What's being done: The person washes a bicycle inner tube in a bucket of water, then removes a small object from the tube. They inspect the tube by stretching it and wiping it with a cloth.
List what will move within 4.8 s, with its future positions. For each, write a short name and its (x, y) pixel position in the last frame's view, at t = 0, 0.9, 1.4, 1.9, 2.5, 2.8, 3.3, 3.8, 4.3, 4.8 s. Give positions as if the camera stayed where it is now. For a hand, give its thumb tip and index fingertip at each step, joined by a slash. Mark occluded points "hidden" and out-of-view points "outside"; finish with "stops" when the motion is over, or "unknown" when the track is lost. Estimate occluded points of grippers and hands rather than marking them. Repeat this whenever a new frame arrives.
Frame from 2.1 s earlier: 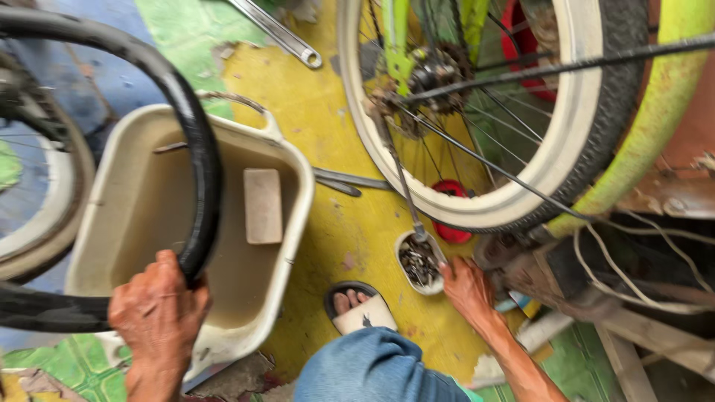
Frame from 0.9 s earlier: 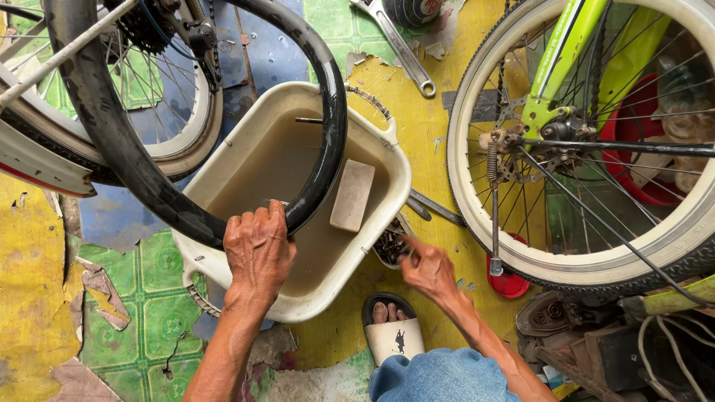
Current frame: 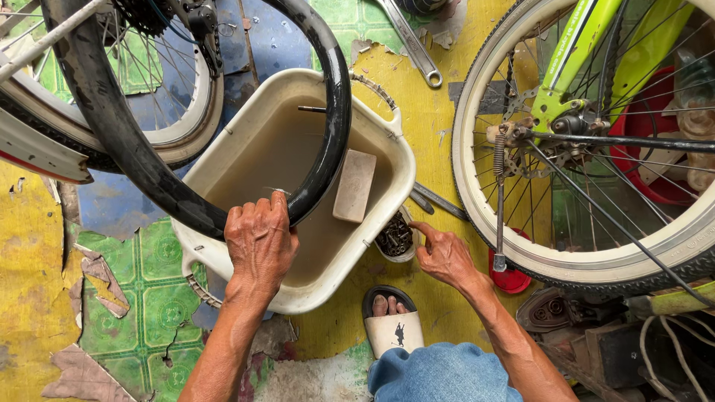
right hand: (423, 247)/(411, 223) (417, 236)/(413, 233) (419, 249)/(401, 229) (402, 242)/(397, 231) (410, 242)/(400, 238) (414, 242)/(395, 226) (403, 236)/(389, 221) (408, 238)/(389, 222) (400, 235)/(384, 218) (388, 241)/(376, 229)

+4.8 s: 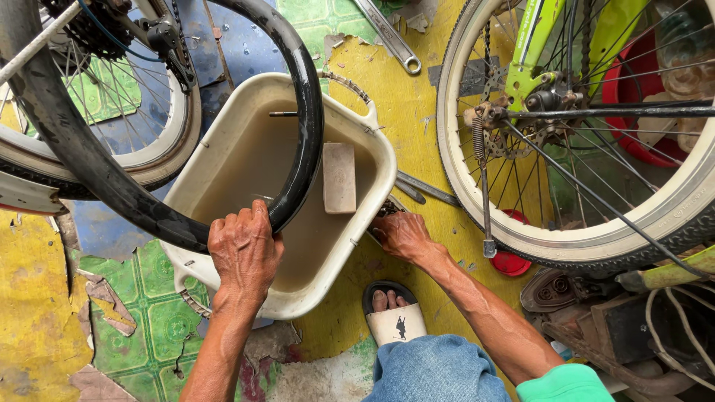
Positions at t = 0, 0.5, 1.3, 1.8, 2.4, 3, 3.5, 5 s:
black bicycle inner tube: (308, 151) (308, 150) (308, 151) (309, 150) (309, 150) (307, 150) (307, 144) (292, 109)
thin small pin: hidden hidden hidden hidden hidden hidden (403, 242) (242, 146)
left hand: (267, 232)/(259, 221) (268, 231)/(258, 219) (267, 231)/(259, 221) (267, 232)/(259, 221) (266, 231)/(258, 220) (268, 232)/(258, 219) (268, 225)/(258, 209) (256, 210)/(220, 186)
right hand: (382, 233)/(369, 223) (388, 231)/(377, 227) (424, 245)/(401, 238) (418, 245)/(395, 232) (399, 237)/(406, 233) (396, 246)/(402, 232) (410, 251)/(422, 254) (256, 172)/(247, 165)

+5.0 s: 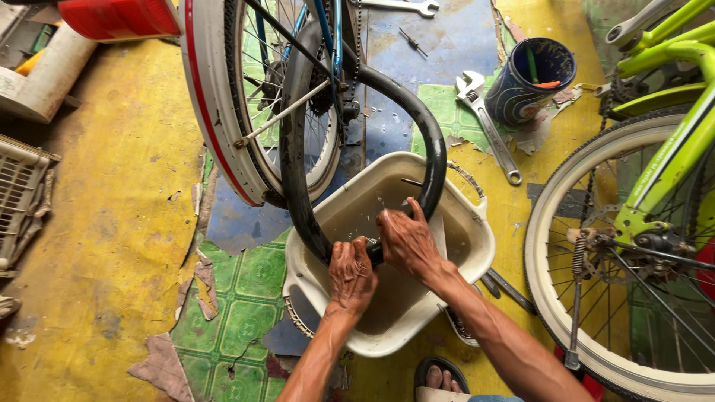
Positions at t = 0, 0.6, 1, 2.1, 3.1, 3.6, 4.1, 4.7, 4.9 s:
thin small pin: (382, 204) (380, 217) hidden hidden (365, 210) (366, 210) hidden hidden hidden
left hand: (367, 256)/(358, 229) (355, 229)/(372, 233) (351, 237)/(357, 234) (346, 244)/(349, 229) (349, 244)/(351, 232) (351, 245)/(352, 235) (347, 242)/(354, 235) (360, 236)/(370, 240) (365, 237)/(374, 244)
right hand: (385, 228)/(381, 219) (393, 220)/(392, 215) (393, 219)/(393, 215) (364, 227)/(362, 224) (363, 226)/(367, 224) (365, 227)/(369, 228) (359, 226)/(360, 224) (380, 209)/(377, 184) (378, 213)/(381, 206)

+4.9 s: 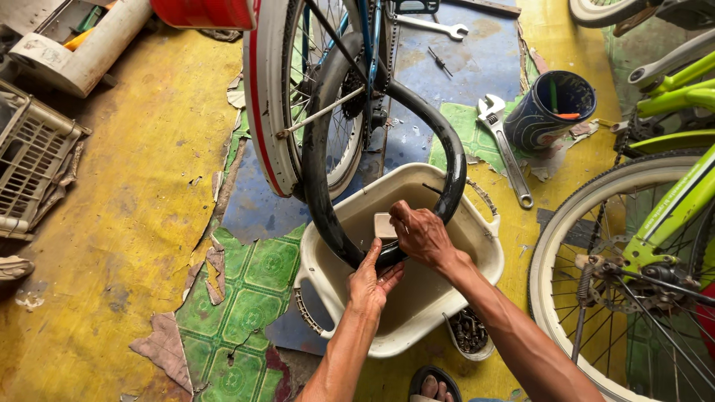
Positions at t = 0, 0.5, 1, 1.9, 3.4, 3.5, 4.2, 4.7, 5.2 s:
black bicycle inner tube: (451, 195) (457, 194) (462, 196) (452, 191) (441, 215) (443, 213) (436, 229) (438, 236) (441, 223)
small white tub of nuts and bolts: (468, 333) (468, 333) (468, 333) (468, 333) (468, 333) (468, 333) (469, 330) (493, 368) (491, 355)
thin small pin: hidden hidden (414, 206) (382, 231) hidden hidden hidden hidden hidden
left hand: (377, 242)/(384, 249) (379, 241)/(384, 245) (344, 213)/(364, 216) (349, 217)/(364, 226) (363, 234)/(366, 238) (366, 236)/(369, 237) (361, 243)/(361, 247) (359, 242)/(368, 248) (366, 243)/(367, 247)
right hand: (394, 219)/(397, 212) (403, 215)/(404, 212) (418, 213)/(426, 212) (391, 235)/(393, 229) (498, 339)/(490, 337) (496, 343)/(490, 326) (455, 354)/(498, 324) outside/(542, 377) (479, 347)/(494, 326)

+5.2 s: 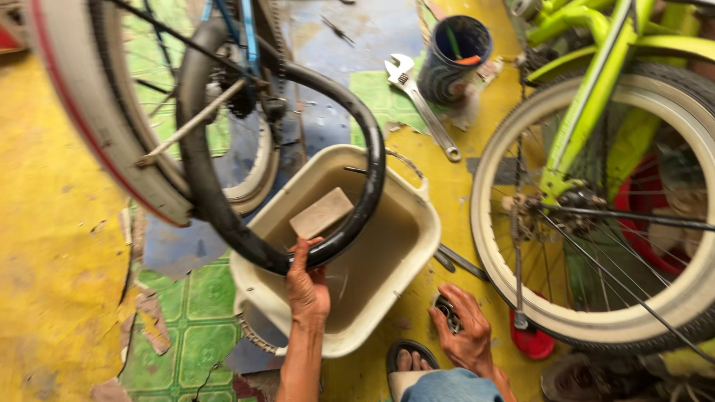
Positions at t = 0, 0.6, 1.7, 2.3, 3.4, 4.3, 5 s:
black bicycle inner tube: (366, 203) (344, 173) stops
white plastic basin with handles: (337, 250) (338, 252) (331, 285) (203, 384) outside (7, 366) (7, 366)
small white tub of nuts and bolts: (449, 314) (432, 295) stops
left hand: (300, 242)/(304, 245) (280, 289)/(258, 285) (244, 330)/(215, 305) outside outside outside/(21, 388) (249, 314)/(248, 304)
right hand: (435, 311)/(443, 287) (394, 193)/(392, 172) (389, 215)/(402, 221) (283, 295)/(297, 285) outside outside (359, 168)/(358, 170)

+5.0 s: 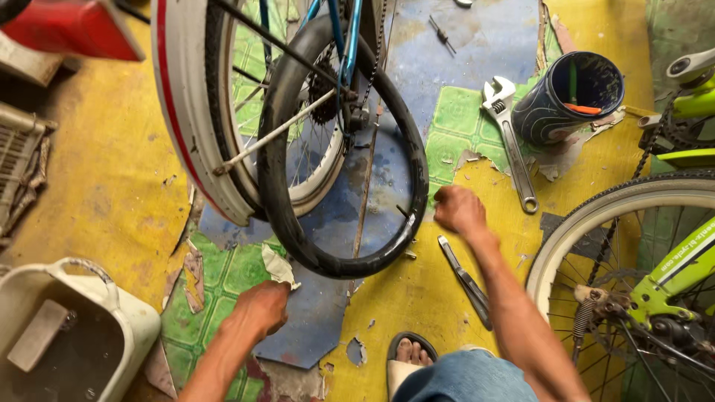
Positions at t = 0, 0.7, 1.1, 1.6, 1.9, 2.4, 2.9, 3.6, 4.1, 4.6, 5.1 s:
black bicycle inner tube: (417, 201) (417, 201) (417, 201) (415, 193) (403, 166) (404, 170) (403, 170) (403, 171) (405, 174) stops
left hand: (278, 312)/(279, 300) (288, 294)/(286, 287) (342, 321)/(336, 316) (400, 209)/(407, 205) (391, 213)/(396, 207) (390, 213)/(395, 208) (390, 212)/(394, 206) (388, 209)/(390, 209) (384, 209)/(387, 215) (381, 211)/(384, 214) (380, 213)/(379, 215)
right hand: (425, 203)/(423, 203) (294, 272)/(292, 259) (376, 307)/(375, 301) (407, 170)/(401, 167) (384, 196)/(380, 192) (379, 201)/(382, 200) (380, 201)/(381, 200) (371, 213)/(369, 211) (376, 210)/(388, 213) (383, 217)/(387, 215) (375, 214)/(386, 211)

